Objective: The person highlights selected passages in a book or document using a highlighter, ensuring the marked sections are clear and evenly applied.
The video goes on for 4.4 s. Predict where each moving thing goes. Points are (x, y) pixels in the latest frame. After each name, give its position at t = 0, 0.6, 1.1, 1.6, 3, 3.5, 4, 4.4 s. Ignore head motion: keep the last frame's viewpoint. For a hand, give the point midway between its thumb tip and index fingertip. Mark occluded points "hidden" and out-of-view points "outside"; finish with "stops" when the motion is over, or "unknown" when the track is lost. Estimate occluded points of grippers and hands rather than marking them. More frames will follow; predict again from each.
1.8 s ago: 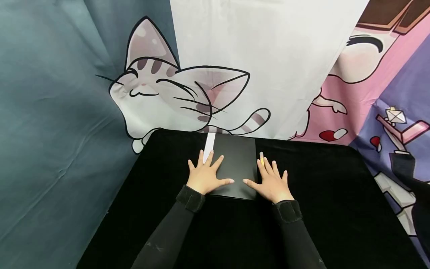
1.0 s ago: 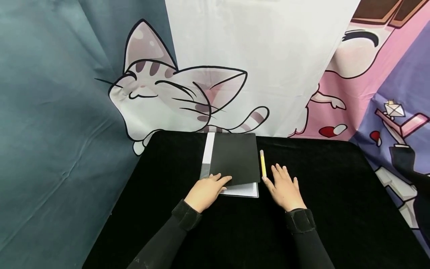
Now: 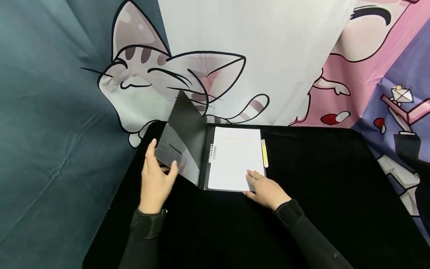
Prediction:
yellow highlighter: (265, 154) (265, 154) (265, 154) (271, 150) (247, 141) (253, 146) (287, 138) (278, 141)
clear highlighter cap: (263, 143) (263, 143) (263, 143) (269, 142) hidden hidden (233, 205) (228, 211)
left hand: (160, 152) (157, 175) (199, 177) (199, 178) (233, 152) (237, 158) (228, 205) (225, 216)
right hand: (240, 184) (247, 185) (250, 181) (267, 152) (242, 143) (245, 152) (280, 139) (270, 142)

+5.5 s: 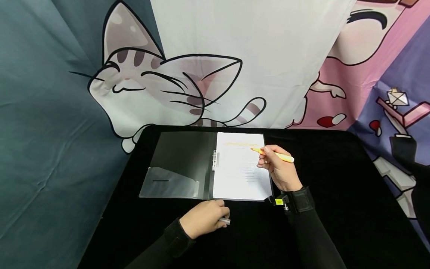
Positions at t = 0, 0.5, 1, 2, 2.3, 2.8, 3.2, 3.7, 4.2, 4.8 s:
yellow highlighter: (273, 155) (270, 155) (260, 143) (235, 140) (234, 140) (235, 140) (235, 140) (236, 140) (239, 140) (240, 140)
left hand: (221, 223) (218, 226) (220, 176) (225, 171) stops
right hand: (258, 149) (253, 149) (246, 144) (227, 143) (226, 143) (226, 142) (226, 143) (228, 144) stops

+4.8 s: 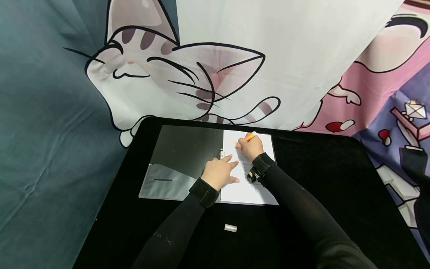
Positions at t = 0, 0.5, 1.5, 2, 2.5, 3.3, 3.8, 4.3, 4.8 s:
yellow highlighter: (247, 139) (249, 139) (252, 139) (253, 139) (255, 140) (256, 140) stops
right hand: (237, 143) (238, 143) (241, 143) (241, 144) (244, 144) (246, 144) stops

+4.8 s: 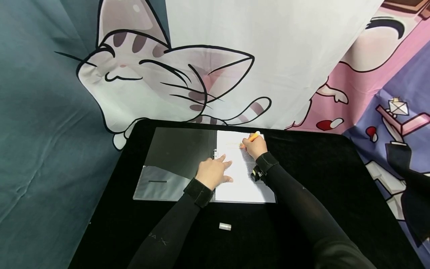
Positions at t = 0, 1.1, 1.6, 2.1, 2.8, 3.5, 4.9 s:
yellow highlighter: (251, 139) (253, 139) (255, 139) (255, 139) (256, 139) (258, 139) (261, 139)
right hand: (241, 143) (242, 143) (245, 143) (246, 143) (247, 143) (248, 143) (251, 143)

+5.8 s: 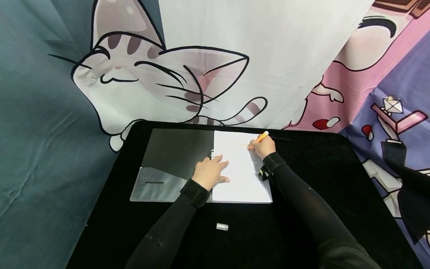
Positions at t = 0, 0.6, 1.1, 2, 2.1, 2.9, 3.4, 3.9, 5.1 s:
yellow highlighter: (259, 139) (261, 139) (263, 139) (266, 139) (266, 139) (268, 139) (255, 135) (232, 139) (232, 139)
right hand: (250, 143) (251, 143) (252, 143) (256, 143) (256, 144) (258, 144) (245, 137) (222, 142) (221, 143)

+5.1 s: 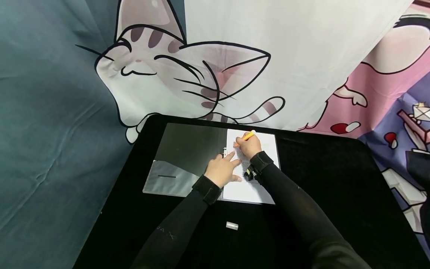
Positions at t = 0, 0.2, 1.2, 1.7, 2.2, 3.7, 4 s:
yellow highlighter: (245, 138) (245, 138) (247, 138) (249, 138) (250, 138) (254, 139) (254, 138)
right hand: (234, 142) (234, 141) (237, 142) (239, 142) (240, 142) (243, 143) (244, 142)

